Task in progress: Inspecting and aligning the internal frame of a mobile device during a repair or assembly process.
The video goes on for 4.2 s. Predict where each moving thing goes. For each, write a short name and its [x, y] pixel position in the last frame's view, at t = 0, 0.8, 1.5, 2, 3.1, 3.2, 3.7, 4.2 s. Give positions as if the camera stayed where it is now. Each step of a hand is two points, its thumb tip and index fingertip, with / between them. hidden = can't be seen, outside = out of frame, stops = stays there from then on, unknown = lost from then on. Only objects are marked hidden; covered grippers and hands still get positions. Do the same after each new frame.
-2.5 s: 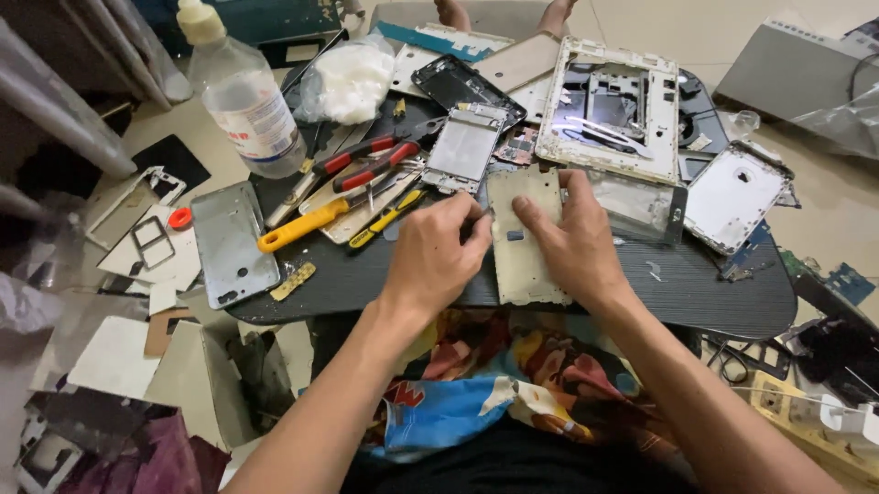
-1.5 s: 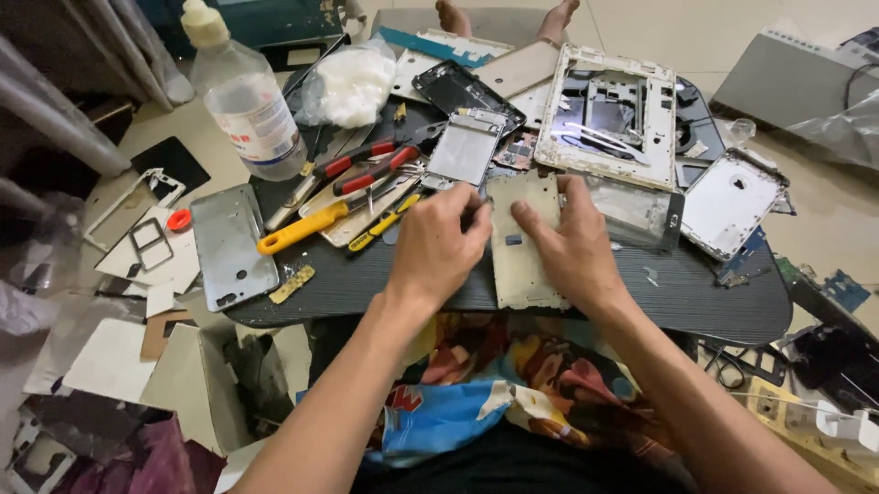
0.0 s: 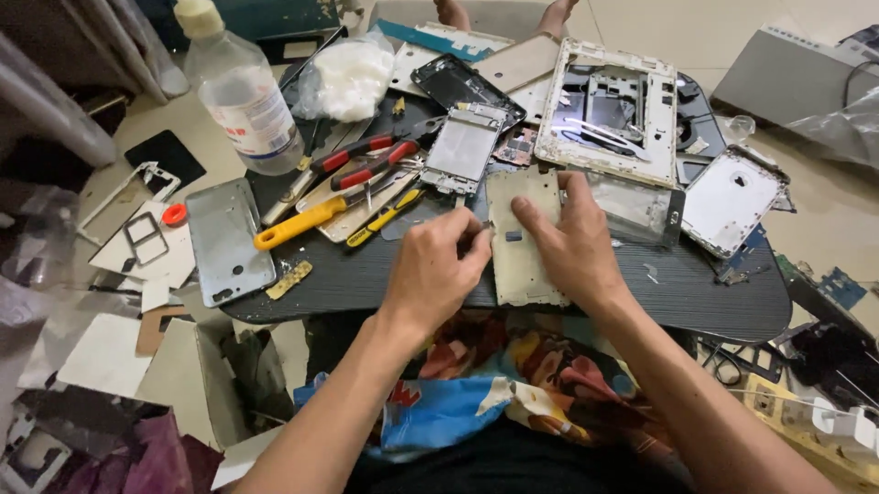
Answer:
thin metal scraper blade: [481, 228] [483, 203] [467, 194] [462, 204] [474, 200] stops
left hand: [488, 234]/[479, 247] [494, 203]/[486, 214] [473, 199]/[470, 206] [474, 185]/[476, 198] [480, 201]/[482, 210] stops
right hand: [520, 199]/[544, 185] [520, 203]/[544, 188] [517, 201]/[542, 187] [514, 200]/[538, 185] [492, 219]/[510, 183] [494, 217]/[507, 183] [487, 231]/[511, 183] [505, 206]/[543, 158]

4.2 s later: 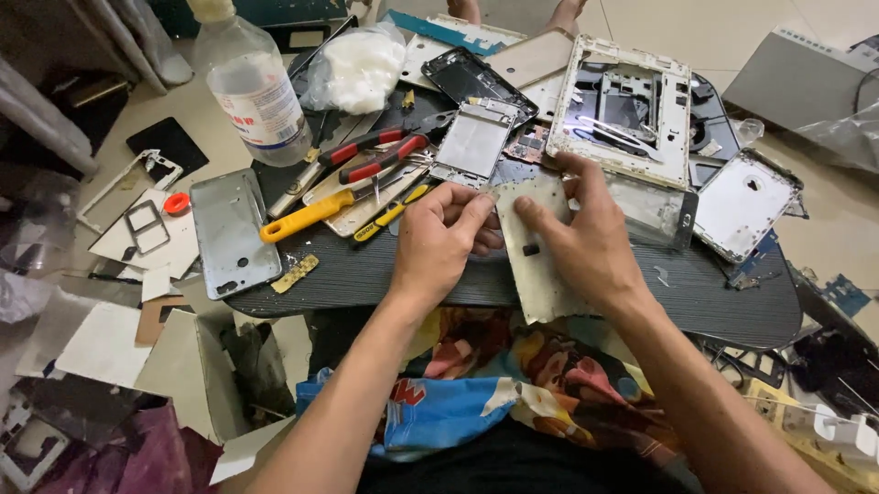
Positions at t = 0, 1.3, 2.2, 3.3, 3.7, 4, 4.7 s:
right hand: [515, 201]/[554, 155] [526, 212]/[545, 193] stops

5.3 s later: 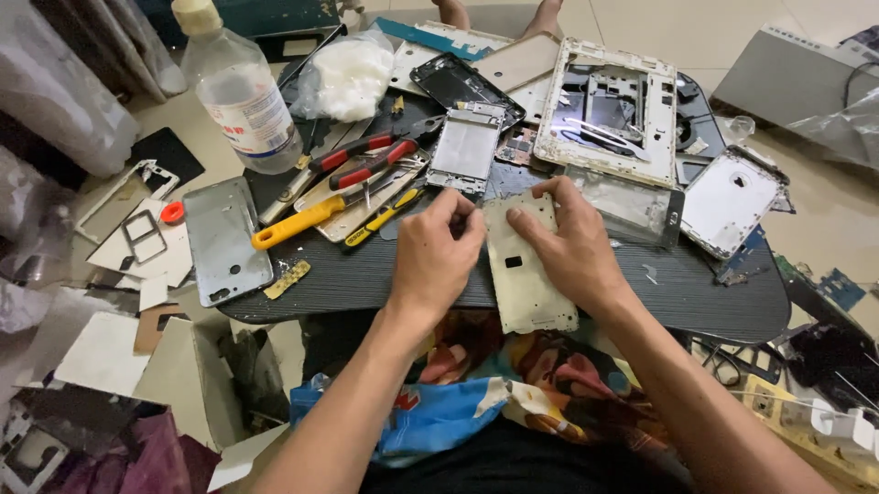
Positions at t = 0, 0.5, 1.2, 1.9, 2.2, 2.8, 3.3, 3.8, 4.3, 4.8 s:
left hand: [476, 212]/[477, 222] [479, 221]/[478, 231] [477, 219]/[476, 231] [481, 222]/[480, 233] [482, 219]/[480, 229] [484, 227]/[482, 237] [484, 229]/[484, 238] [481, 230]/[480, 239] [483, 232]/[482, 240] [485, 241]/[481, 251]

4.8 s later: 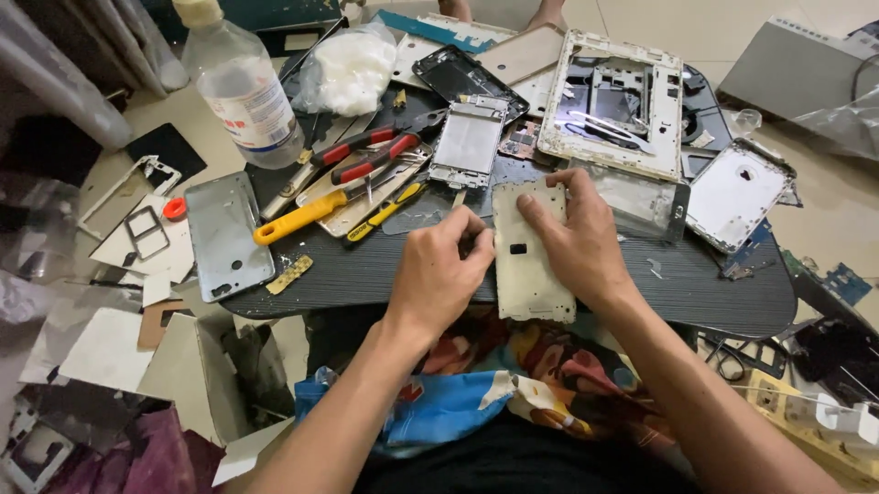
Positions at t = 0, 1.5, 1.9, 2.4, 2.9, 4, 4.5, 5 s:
thin metal scraper blade: [471, 220] [471, 214] [474, 211] [475, 203] [475, 206] [488, 199] [491, 205] [489, 216]
left hand: [487, 235]/[483, 245] [489, 231]/[486, 238] [485, 220]/[483, 229] [481, 208]/[484, 218] [486, 216]/[480, 227] [489, 208]/[492, 209] [487, 213]/[491, 210] [496, 224]/[496, 227]
right hand: [525, 199]/[545, 184] [522, 200]/[542, 184] [518, 199]/[538, 185] [496, 217]/[537, 183] [510, 200]/[538, 182] stops

